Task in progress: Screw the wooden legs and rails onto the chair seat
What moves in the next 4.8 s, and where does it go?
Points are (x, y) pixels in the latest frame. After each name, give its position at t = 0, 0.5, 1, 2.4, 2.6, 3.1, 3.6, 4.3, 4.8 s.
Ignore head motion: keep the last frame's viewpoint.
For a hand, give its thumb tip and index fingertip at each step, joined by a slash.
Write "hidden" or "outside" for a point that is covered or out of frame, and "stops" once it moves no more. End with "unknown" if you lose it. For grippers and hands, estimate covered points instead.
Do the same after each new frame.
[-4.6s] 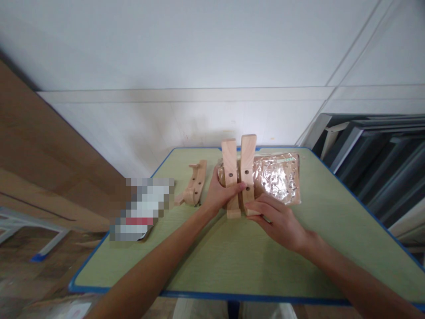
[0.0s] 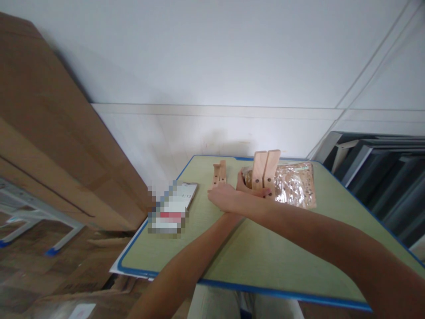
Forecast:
plastic-wrapped chair seat with attached leg: (284, 185) (285, 189) (286, 194) stops

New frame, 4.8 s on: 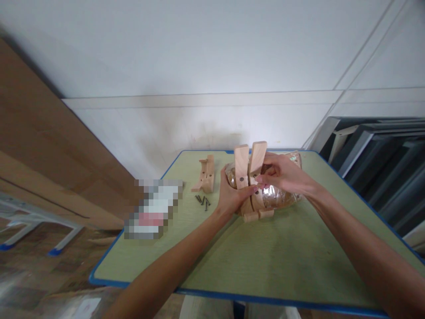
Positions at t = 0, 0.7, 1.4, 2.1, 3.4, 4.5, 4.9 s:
plastic-wrapped chair seat with attached leg: (271, 192) (271, 191) (272, 190) (272, 187) (265, 175) (264, 169) (265, 169)
small dark screw: (255, 176) (256, 176) (256, 175) (253, 175) (248, 171) (250, 174) (250, 174)
black-handled screwdriver: hidden hidden hidden hidden (316, 163) (283, 198) (284, 198)
left hand: (258, 186)/(234, 164) (259, 186)/(235, 164) (258, 186)/(236, 165) (257, 183)/(235, 166) (251, 180)/(228, 165) (253, 183)/(221, 163) (252, 183)/(224, 163)
right hand: (257, 179)/(252, 177) (257, 177)/(253, 176) (258, 168)/(256, 175) (263, 164)/(254, 156) (320, 168)/(323, 165) (289, 211)/(293, 209) (291, 209)/(296, 208)

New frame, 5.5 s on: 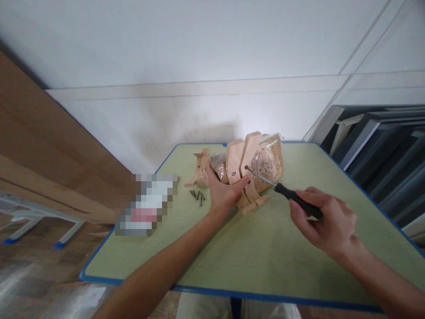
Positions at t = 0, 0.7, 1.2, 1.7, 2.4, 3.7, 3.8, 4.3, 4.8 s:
plastic-wrapped chair seat with attached leg: (261, 162) (263, 162) (263, 162) (263, 161) (264, 162) (273, 202) (274, 206) (273, 193) (269, 187)
curved wooden chair leg: (247, 174) (249, 174) (248, 173) (248, 173) (249, 174) (259, 189) stops
small dark screw: (246, 167) (248, 168) (247, 167) (248, 167) (249, 168) hidden hidden hidden (251, 185)
black-handled screwdriver: (283, 190) (285, 186) (284, 184) (284, 186) (286, 183) (266, 153) (269, 156) (269, 158) (263, 155)
right hand: (292, 201)/(297, 199) (294, 200)/(295, 199) (295, 198)/(293, 191) (290, 198)/(293, 190) (294, 196)/(295, 191) (262, 151)/(259, 140) (265, 153)/(261, 143) (266, 155)/(260, 143) (265, 154)/(262, 152)

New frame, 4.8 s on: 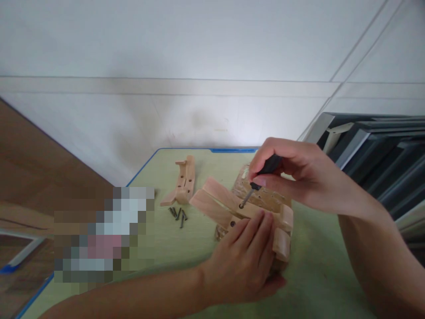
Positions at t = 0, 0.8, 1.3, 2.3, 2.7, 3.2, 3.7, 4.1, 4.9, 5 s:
black-handled screwdriver: (258, 182) (250, 174) (247, 179) (250, 172) (247, 175) stops
left hand: (285, 281)/(275, 234) (278, 279)/(272, 234) (270, 268)/(270, 231) (267, 259)/(271, 230) (267, 261)/(271, 230) stops
right hand: (260, 180)/(256, 178) (243, 170)/(255, 153) (261, 159)/(249, 151) (254, 160)/(258, 151) (260, 162)/(255, 152) (253, 171)/(260, 155) (256, 169)/(251, 154) (251, 174)/(251, 155) (245, 179)/(255, 154) (246, 178)/(257, 153)

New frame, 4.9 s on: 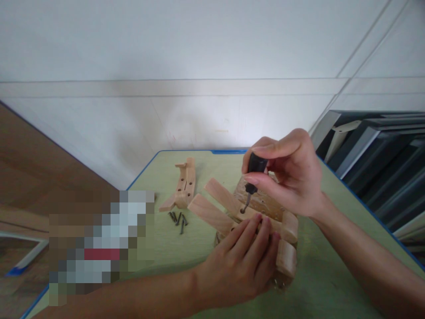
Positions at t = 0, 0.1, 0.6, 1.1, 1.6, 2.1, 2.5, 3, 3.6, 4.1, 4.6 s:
black-handled screwdriver: (252, 183) (252, 182) (250, 182) (249, 185) (248, 187) (247, 188) (246, 188) (246, 189) (249, 187) (252, 187) (256, 188)
right hand: (248, 185)/(259, 158) (249, 184)/(262, 157) (247, 183)/(264, 161) (248, 185)/(264, 167) (246, 188)/(261, 168) (244, 187)/(259, 169) (244, 188)/(260, 172) (242, 198)/(256, 177) (264, 178)/(257, 163) (263, 182)/(264, 177) (260, 188)/(268, 181)

